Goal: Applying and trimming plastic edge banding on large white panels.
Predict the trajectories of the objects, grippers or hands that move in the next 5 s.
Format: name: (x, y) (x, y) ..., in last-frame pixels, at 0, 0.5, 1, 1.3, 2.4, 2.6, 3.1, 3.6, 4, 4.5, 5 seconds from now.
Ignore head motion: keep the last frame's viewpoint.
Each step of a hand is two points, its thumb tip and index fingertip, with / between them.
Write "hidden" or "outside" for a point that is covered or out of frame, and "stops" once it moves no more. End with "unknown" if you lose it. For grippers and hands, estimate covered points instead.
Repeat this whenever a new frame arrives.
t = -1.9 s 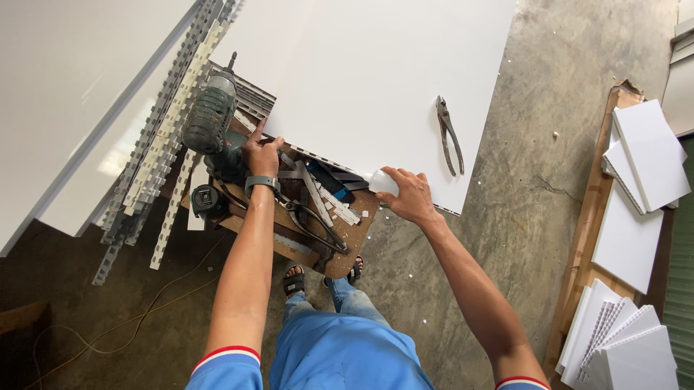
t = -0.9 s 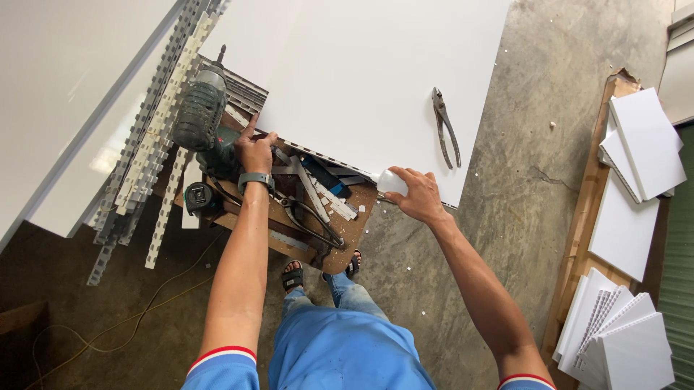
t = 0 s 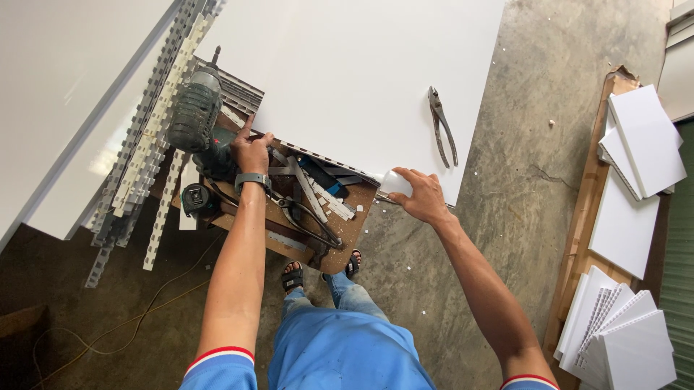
small white glue bottle: (395, 183) (398, 185) (401, 186) (411, 189) (420, 194) (420, 194) (422, 194) (432, 199) stops
right hand: (389, 198)/(394, 171) (390, 200)/(395, 175) (394, 201)/(399, 175) (402, 204)/(408, 179) (412, 209)/(417, 183) (412, 210)/(417, 184) (415, 210)/(420, 184) (423, 215)/(428, 189) stops

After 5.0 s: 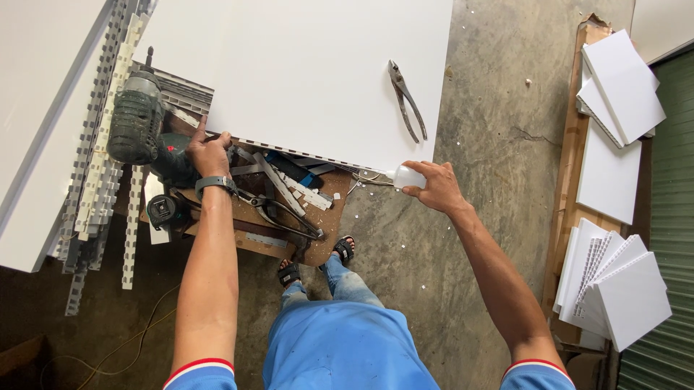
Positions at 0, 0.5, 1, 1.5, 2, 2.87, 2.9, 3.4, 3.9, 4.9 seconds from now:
small white glue bottle: (408, 177) (417, 179) (417, 179) (426, 182) (427, 182) (438, 184) (438, 184) (438, 185) (447, 186) (457, 189)
notched white edge banding strip: (317, 157) (315, 157) (315, 157) (314, 155) (312, 156) (309, 154) (309, 154) (308, 153) (306, 154) (302, 152)
left hand: (227, 134)/(206, 112) (227, 134)/(206, 112) (226, 134)/(205, 111) (225, 133)/(205, 109) (223, 134)/(204, 110) (222, 131)/(203, 108) (222, 131)/(203, 108) (222, 131)/(204, 108) (220, 131)/(202, 109) (214, 129)/(199, 105)
right hand: (402, 194)/(403, 167) (410, 196)/(412, 168) (411, 195)/(413, 169) (420, 199)/(422, 172) (421, 198)/(424, 173) (430, 201)/(432, 177) (430, 201)/(431, 177) (431, 201)/(433, 177) (439, 202)/(440, 176) (449, 203)/(452, 177)

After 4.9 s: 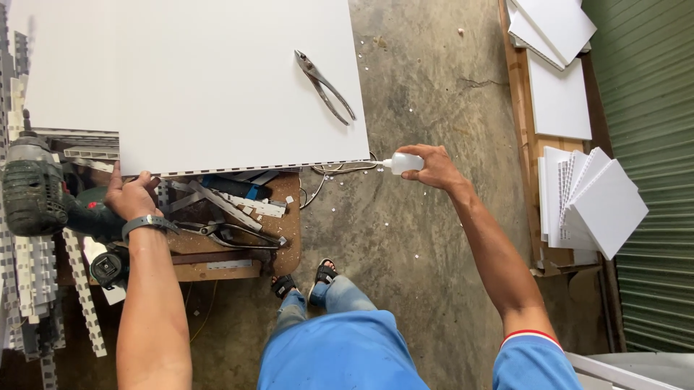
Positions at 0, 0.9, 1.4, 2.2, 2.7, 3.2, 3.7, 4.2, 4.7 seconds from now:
left hand: (146, 174)/(122, 155) (141, 177)/(119, 158) (134, 177)/(112, 159) stops

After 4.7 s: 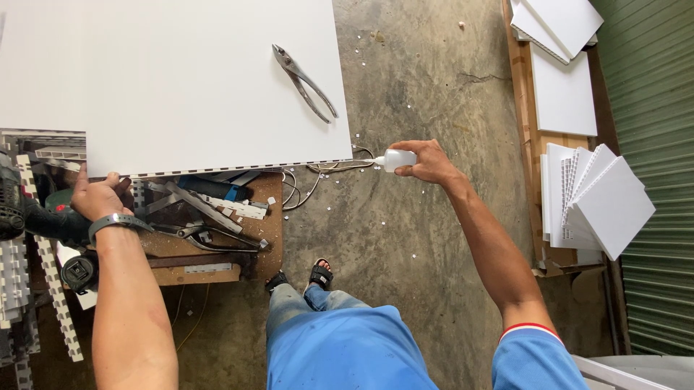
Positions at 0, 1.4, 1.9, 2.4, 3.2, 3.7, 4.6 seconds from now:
small white glue bottle: (398, 160) (388, 156) (227, 113) (191, 106) stops
notched white edge banding strip: (222, 169) (229, 169) (230, 168) (230, 168) (209, 178) (205, 179) (212, 183)
left hand: (115, 177)/(92, 158) (123, 173)/(99, 154) (116, 170)/(86, 153) (144, 181)/(119, 158) (110, 190)/(103, 184) (106, 189)/(102, 187) (292, 184)/(276, 135)
right hand: (396, 176)/(391, 149) (386, 175)/(382, 143) (225, 126)/(243, 98) (264, 141)/(297, 112) (331, 166)/(339, 154) (330, 166)/(337, 156) (338, 165)/(345, 157)

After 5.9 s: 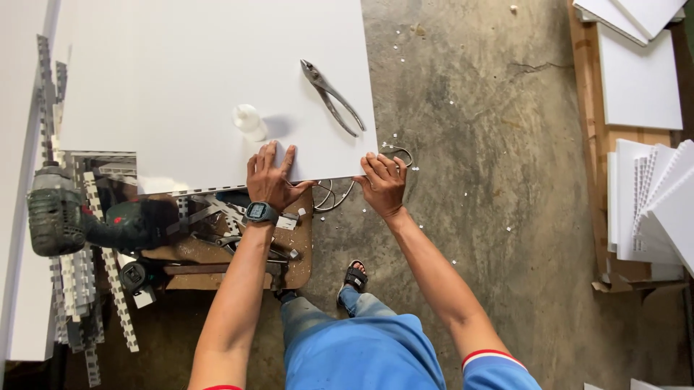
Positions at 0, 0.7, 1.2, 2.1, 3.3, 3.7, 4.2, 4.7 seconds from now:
notched white edge banding strip: (256, 186) (258, 188) (249, 188) (249, 186) (241, 186) (256, 183) (265, 170) (266, 169)
left hand: (315, 184)/(290, 146) (273, 191)/(248, 150) (221, 197)/(189, 159) (180, 188)/(181, 167) (216, 186)/(175, 166) (225, 183)/(186, 170) (221, 169)/(185, 186) (220, 173)/(183, 185)
right hand: (353, 175)/(363, 159) (353, 177)/(362, 162) (348, 177)/(355, 162) (342, 177)/(349, 164) (237, 187)/(246, 172) (232, 189)/(224, 171) (236, 171)/(226, 162) (238, 173)/(228, 164)

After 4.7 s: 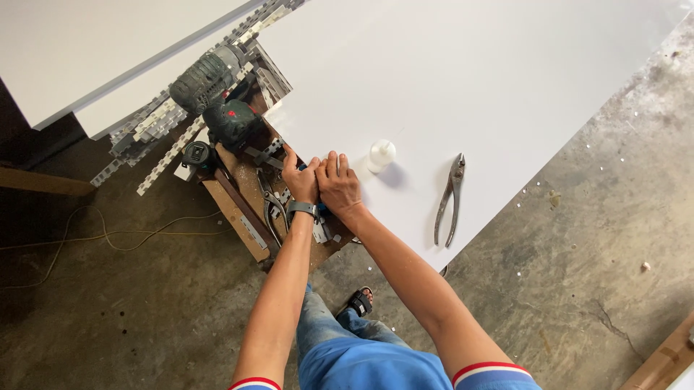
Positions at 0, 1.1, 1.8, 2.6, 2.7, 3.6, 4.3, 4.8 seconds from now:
notched white edge banding strip: (345, 188) (338, 199) (335, 202) (334, 202) (333, 200) (347, 215) (344, 210) (342, 208)
left hand: (315, 159)/(287, 141) (316, 156)/(288, 140) (323, 169)/(293, 155) (344, 183)/(290, 153) (343, 184)/(290, 155) (339, 184)/(285, 160) (343, 180)/(288, 150) (399, 271)/(402, 250)
right hand: (326, 172)/(326, 160) (355, 216)/(350, 200) (413, 283)/(418, 257) (421, 298)/(456, 276) (413, 314)/(440, 291) (409, 276)/(421, 260) (409, 280)/(415, 262) (437, 283)/(429, 259)

